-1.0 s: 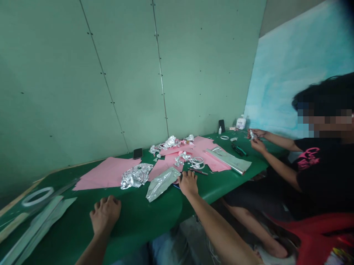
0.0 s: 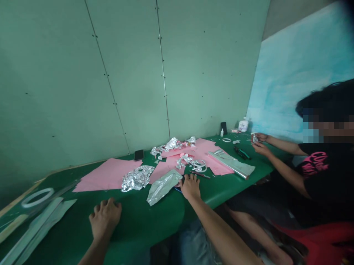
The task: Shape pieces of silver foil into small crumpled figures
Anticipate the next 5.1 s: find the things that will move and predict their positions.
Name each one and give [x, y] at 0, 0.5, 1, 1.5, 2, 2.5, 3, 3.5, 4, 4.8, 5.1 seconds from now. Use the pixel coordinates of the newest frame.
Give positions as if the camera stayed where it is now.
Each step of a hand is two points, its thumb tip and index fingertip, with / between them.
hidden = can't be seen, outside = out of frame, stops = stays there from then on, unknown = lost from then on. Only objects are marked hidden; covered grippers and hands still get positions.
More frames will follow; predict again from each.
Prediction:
large silver foil sheet: [164, 186] [164, 186] [164, 186] [164, 186] [164, 186] [164, 186] [164, 186] [164, 186] [166, 180] [165, 178] [160, 179]
left hand: [118, 202]/[116, 205] [117, 202]/[116, 204] [116, 203]/[115, 206] [116, 204]/[115, 206] [117, 205]/[115, 207] [160, 193]/[164, 191] [164, 185]/[164, 180] [161, 186]/[162, 180] [170, 190]/[174, 180] [168, 190]/[172, 186] [169, 192]/[173, 190]
right hand: [182, 179]/[185, 177] [183, 179]/[186, 177] [184, 180]/[185, 178] [184, 181]/[185, 178] [184, 183]/[185, 179] [184, 183]/[185, 178] [185, 183]/[186, 177] [185, 184]/[186, 180] [177, 190]/[174, 187] [179, 188]/[176, 188] [179, 190]/[175, 191]

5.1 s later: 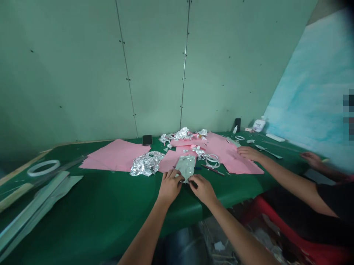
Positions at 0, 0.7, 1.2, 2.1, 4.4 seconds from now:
large silver foil sheet: [186, 166] [187, 169] [162, 144] [159, 149] [144, 164]
left hand: [179, 181]/[185, 179] [176, 181]/[182, 180] [174, 167]/[174, 171] [172, 183]/[174, 186] [145, 182]/[145, 183]
right hand: [191, 181]/[187, 182] [192, 178]/[192, 182] [190, 166]/[193, 167] unknown

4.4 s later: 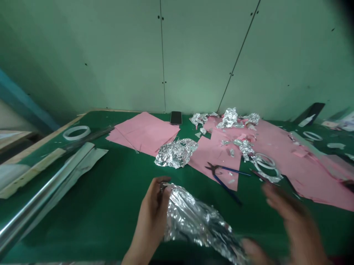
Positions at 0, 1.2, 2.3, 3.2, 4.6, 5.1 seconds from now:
large silver foil sheet: [198, 222] [198, 221] [198, 212] [204, 208] [186, 209] [180, 213]
left hand: [173, 185]/[172, 182] [175, 175]/[172, 186] [182, 219]/[187, 194] [176, 243]/[182, 217] [195, 212]/[204, 195] [197, 217]/[199, 191]

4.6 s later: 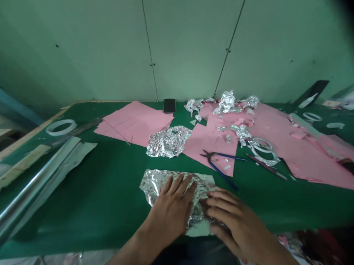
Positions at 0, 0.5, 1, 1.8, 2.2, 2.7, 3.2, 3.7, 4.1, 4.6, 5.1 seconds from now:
large silver foil sheet: [178, 199] [173, 202] [170, 206] [130, 210] [105, 182] [120, 160] stops
small silver foil piece: hidden hidden hidden [201, 212] [193, 202] [189, 200] [186, 197] [180, 193] [187, 191] [190, 192] [202, 195]
left hand: [189, 200]/[198, 183] [191, 205]/[192, 180] [190, 208]/[189, 183] [172, 204]/[163, 181] [138, 169]/[137, 156] [143, 169]/[148, 153] [173, 186]/[167, 185] [171, 185]/[169, 172] [181, 197]/[190, 183] [176, 198]/[186, 182] [149, 186]/[159, 172]
right hand: [211, 224]/[201, 211] [187, 193]/[188, 171] [187, 194]/[185, 174] [186, 192]/[191, 169] [187, 183]/[185, 184] [196, 225]/[186, 207] [212, 193]/[207, 195] [206, 214]/[194, 185] [205, 212]/[190, 196] [195, 221]/[190, 191] [204, 222]/[196, 202]

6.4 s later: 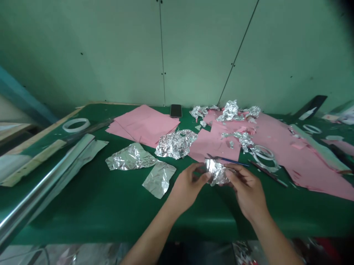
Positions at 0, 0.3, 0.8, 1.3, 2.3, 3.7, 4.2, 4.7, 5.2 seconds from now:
small silver foil piece: [217, 172] [207, 168] [197, 177] [193, 173] [191, 167] [172, 127] [175, 126] [176, 127] [178, 129]
left hand: [210, 173]/[208, 168] [204, 167]/[199, 164] [188, 179]/[183, 179] [190, 180]/[185, 175] [183, 158]/[179, 149] [171, 131]/[172, 130] [170, 130]/[174, 124] [173, 133]/[177, 128] [173, 131]/[176, 128]
right hand: [226, 170]/[223, 164] [222, 165]/[220, 160] [216, 182]/[214, 182] [245, 222]/[244, 202] [201, 177]/[190, 159] [182, 131]/[174, 122] [182, 130]/[180, 130] [181, 130]/[181, 133] [182, 130]/[178, 127]

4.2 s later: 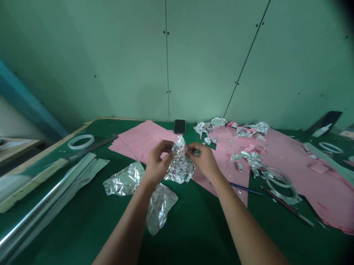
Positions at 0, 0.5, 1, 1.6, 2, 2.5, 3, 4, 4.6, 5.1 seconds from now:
small silver foil piece: [180, 148] [180, 148] [183, 151] [180, 154] [182, 154] [182, 154] [182, 154] [181, 156] [179, 155] [178, 155]
left hand: [174, 153]/[179, 146] [178, 156]/[181, 150] [177, 153]/[180, 150] [174, 155]/[177, 149] [177, 151]/[177, 151] [177, 153]/[179, 147] [178, 152]/[179, 148] [178, 154]/[183, 149] [184, 158]/[181, 149] [178, 152]/[179, 151]
right hand: [186, 151]/[185, 152] [185, 151]/[185, 155] [187, 152]/[183, 149] [185, 154]/[178, 147] [184, 149]/[180, 148] [186, 149]/[186, 149] [187, 152]/[182, 147] [184, 151]/[183, 149] [187, 148]/[185, 151] [186, 149]/[185, 154]

